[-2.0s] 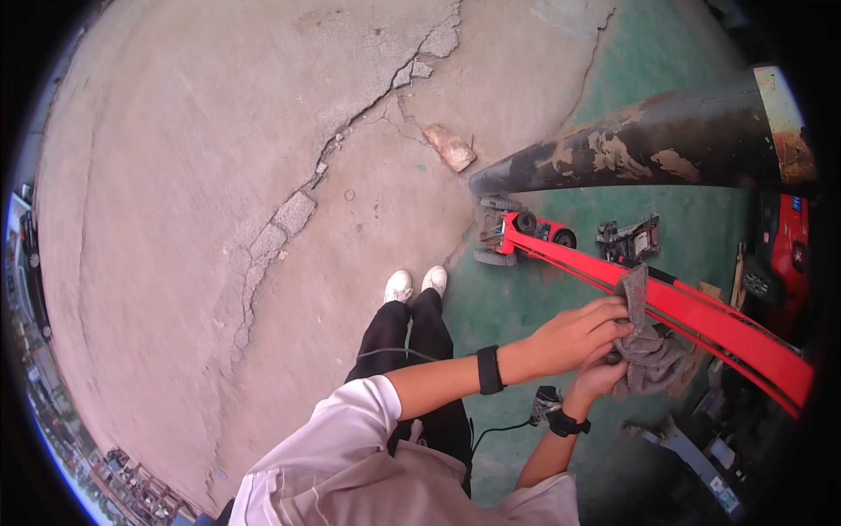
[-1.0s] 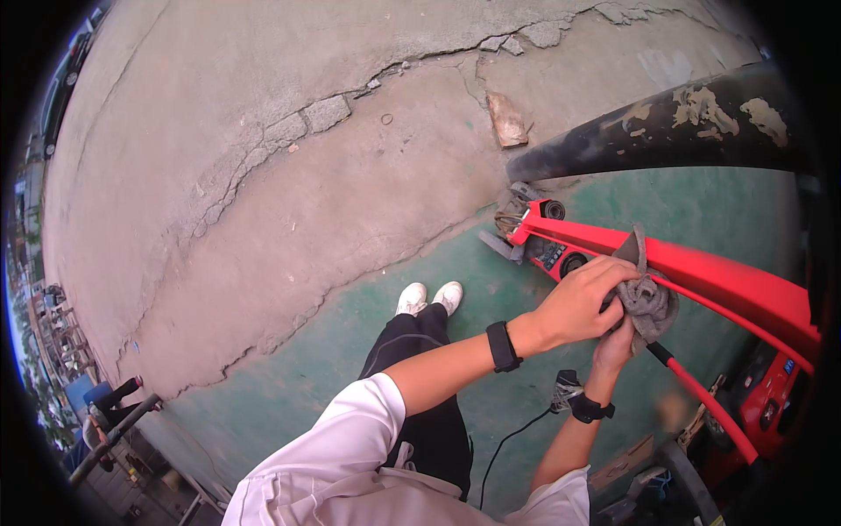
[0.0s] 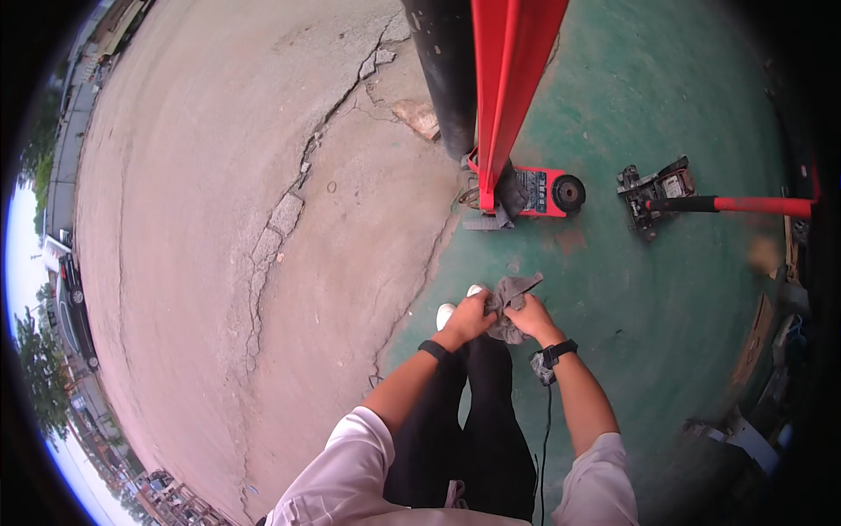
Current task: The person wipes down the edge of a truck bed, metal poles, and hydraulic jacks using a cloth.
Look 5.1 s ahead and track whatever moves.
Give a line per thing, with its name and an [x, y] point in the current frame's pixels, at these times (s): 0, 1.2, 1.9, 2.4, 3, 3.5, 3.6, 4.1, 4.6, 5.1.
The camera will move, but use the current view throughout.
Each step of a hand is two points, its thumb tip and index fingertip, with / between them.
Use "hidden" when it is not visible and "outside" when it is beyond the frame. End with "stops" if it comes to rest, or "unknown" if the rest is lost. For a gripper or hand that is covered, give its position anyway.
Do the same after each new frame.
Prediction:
gray-brown cleaning cloth: [510, 305] [555, 192] [543, 205] [543, 197] [553, 218] [537, 199] [531, 194] [541, 206] [528, 199] [564, 189]
left hand: [493, 316]/[488, 299] [552, 206]/[555, 194] [538, 216]/[541, 204] [542, 209]/[543, 198] [552, 231]/[553, 219] [536, 216]/[535, 206] [531, 211]/[531, 199] [540, 221]/[541, 214] [529, 211]/[528, 202] [562, 208]/[565, 193]
right hand: [505, 310]/[515, 300] [566, 201]/[562, 190] [545, 216]/[547, 201] [551, 201]/[548, 193] [558, 225]/[557, 214] [544, 209]/[541, 197] [541, 203]/[537, 191] [550, 213]/[546, 206] [538, 206]/[533, 198] [567, 200]/[569, 187]

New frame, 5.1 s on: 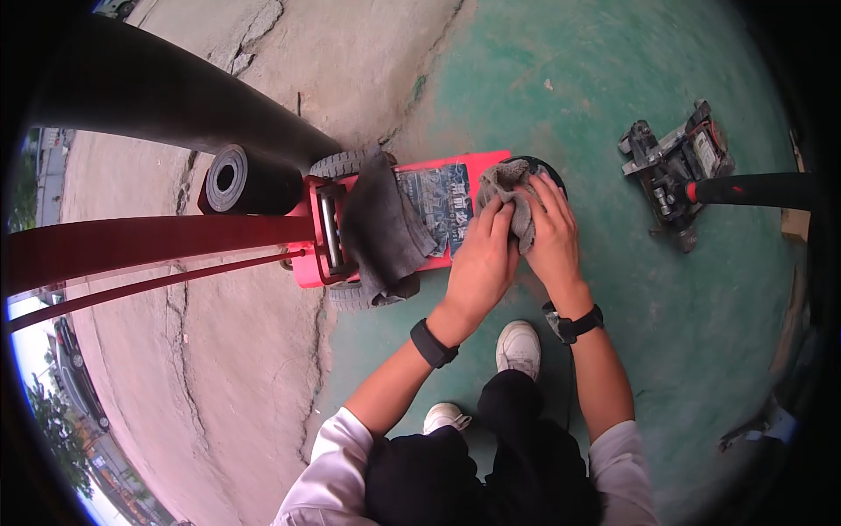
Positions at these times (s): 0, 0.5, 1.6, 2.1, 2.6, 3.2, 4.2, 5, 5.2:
gray-brown cleaning cloth: [509, 193] [481, 209] [530, 225] [477, 254] [531, 291] [667, 325] [695, 230] [696, 181] [705, 195]
left hand: [510, 243]/[511, 206] [476, 250]/[481, 217] [518, 256]/[524, 235] [473, 292]/[473, 271] [518, 301]/[525, 283] [656, 329]/[665, 317] [693, 246]/[695, 230] [704, 211]/[697, 193] [710, 226]/[706, 202]
right hand: [525, 218]/[522, 187] [503, 245]/[495, 207] [532, 250]/[543, 219] [490, 284]/[489, 251] [544, 307]/[535, 275] [675, 339]/[677, 313] [699, 243]/[697, 224] [699, 196]/[695, 196] [712, 213]/[707, 212]

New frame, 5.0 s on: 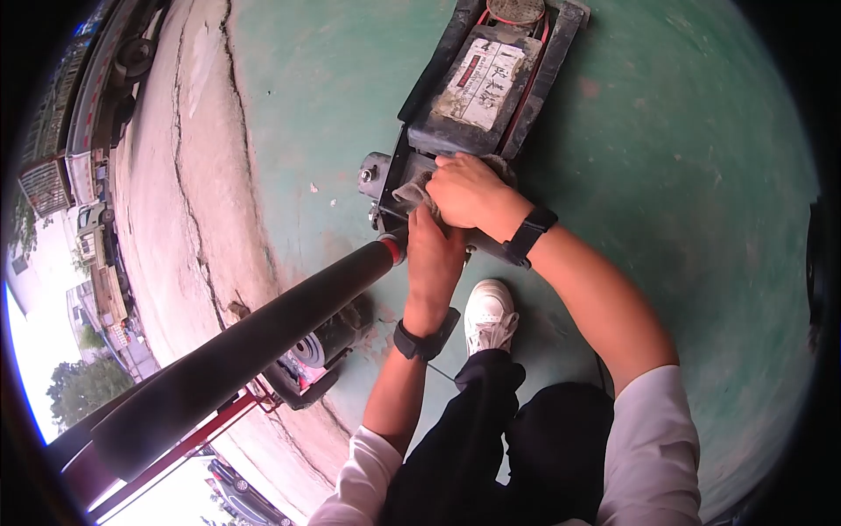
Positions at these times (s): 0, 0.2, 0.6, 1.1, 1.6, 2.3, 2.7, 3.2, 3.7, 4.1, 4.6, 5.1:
gray-brown cleaning cloth: [420, 196] [439, 204] [438, 239] [480, 174] [460, 222] [446, 275] [397, 315] [258, 424] [369, 316] [453, 258] [407, 280] [389, 282]
left hand: [461, 219]/[436, 205] [475, 239]/[449, 211] [470, 283]/[439, 243] [501, 222]/[481, 174] [488, 270]/[466, 228] [464, 303]/[447, 282] [411, 340]/[382, 345] [322, 392]/[280, 409] [389, 315]/[341, 309] [469, 289]/[441, 264] [401, 292]/[382, 283] [377, 289]/[364, 285]
right hand: [447, 200]/[451, 198] [478, 210]/[478, 208] [474, 262]/[464, 250] [510, 195]/[496, 173] [495, 240]/[477, 217] [484, 288]/[453, 270] [431, 328]/[389, 288] [275, 449]/[207, 366] [388, 307]/[356, 257] [474, 284]/[464, 228] [421, 298]/[401, 228] [404, 299]/[390, 228]

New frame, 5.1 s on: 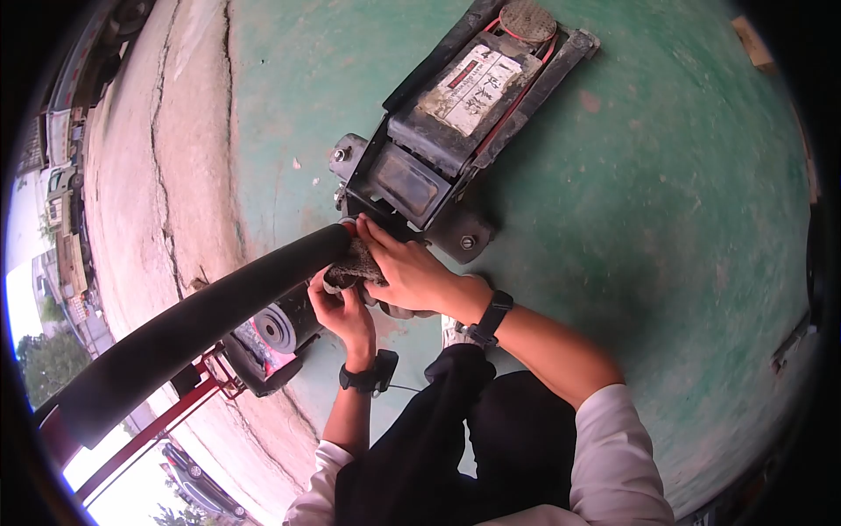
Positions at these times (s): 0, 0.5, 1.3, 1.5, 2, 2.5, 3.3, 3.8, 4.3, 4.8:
gray-brown cleaning cloth: [357, 268] [441, 182] [546, 93] [564, 76] [556, 73] [392, 49] [455, 15] [453, 17] [413, 58] [444, 32]
left hand: [345, 274]/[332, 270] [456, 216]/[422, 186] [550, 104]/[533, 80] [577, 94]/[557, 68] [565, 95]/[552, 70] [412, 75]/[374, 45] [469, 23]/[443, 13] [463, 31]/[443, 17] [422, 74]/[398, 57] [454, 45]/[430, 33]
right hand: [371, 286]/[364, 216] [467, 195]/[441, 133] [564, 107]/[549, 78] [584, 79]/[565, 61] [580, 82]/[558, 57] [446, 80]/[402, 32] [482, 24]/[467, 6] [478, 27]/[469, 15] [442, 67]/[425, 50] [471, 41]/[451, 22]

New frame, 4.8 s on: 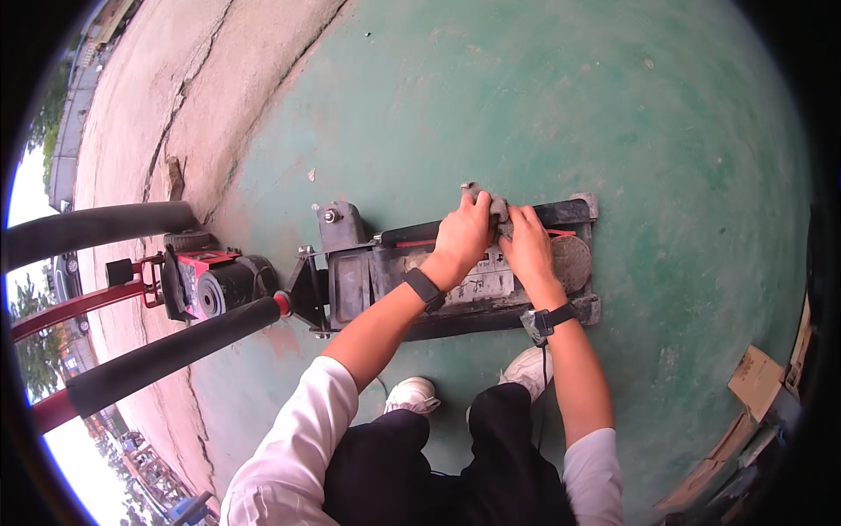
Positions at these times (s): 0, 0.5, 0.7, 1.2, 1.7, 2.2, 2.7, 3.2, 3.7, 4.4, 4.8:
gray-brown cleaning cloth: [493, 212] [483, 319] [526, 311] [515, 315] [481, 325] [523, 324] [458, 333] [354, 302] [95, 416] [74, 432] [63, 424]
left hand: [487, 231]/[481, 205] [483, 344]/[480, 312] [519, 333]/[518, 312] [507, 333]/[504, 315] [470, 336]/[472, 320] [505, 334]/[512, 316] [450, 348]/[440, 326] [357, 348]/[337, 296] [128, 424]/[99, 427] [96, 438]/[78, 435] [83, 434]/[66, 433]
right hand: [503, 238]/[508, 207] [492, 344]/[497, 323] [525, 339]/[537, 317] [517, 342]/[527, 319] [483, 348]/[493, 324] [521, 344]/[531, 320] [462, 355]/[465, 329] [397, 319]/[354, 288] [100, 410]/[71, 421] unknown

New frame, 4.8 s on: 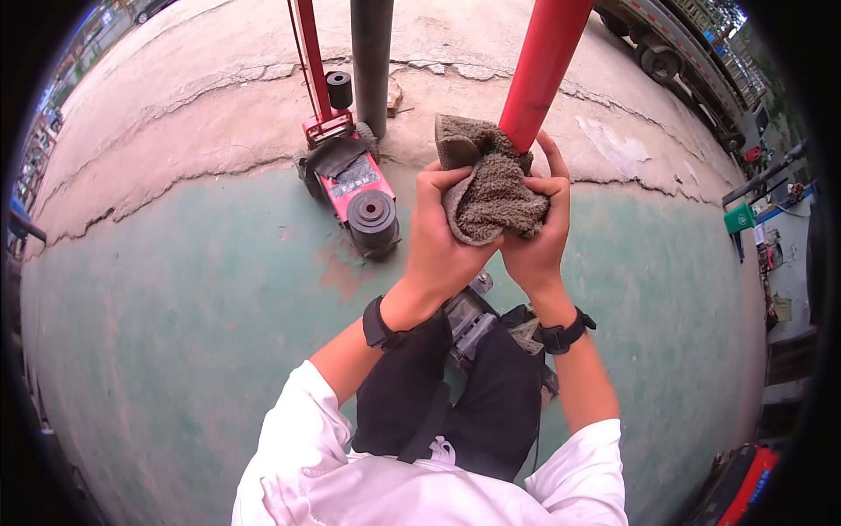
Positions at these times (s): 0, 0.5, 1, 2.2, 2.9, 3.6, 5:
gray-brown cleaning cloth: [489, 181] [510, 148] [477, 203] [426, 316] [428, 324] [446, 338] [464, 324]
left hand: [493, 224]/[463, 168] [510, 170]/[479, 120] [494, 229]/[453, 191] [426, 326]/[430, 309] [431, 331]/[431, 318] [446, 349]/[450, 332] [458, 331]/[456, 319]
right hand: [476, 207]/[521, 178] [487, 167]/[541, 143] [475, 227]/[516, 200] [439, 332]/[439, 317] [441, 338]/[444, 330] [461, 353]/[463, 344] [469, 336]/[472, 326]

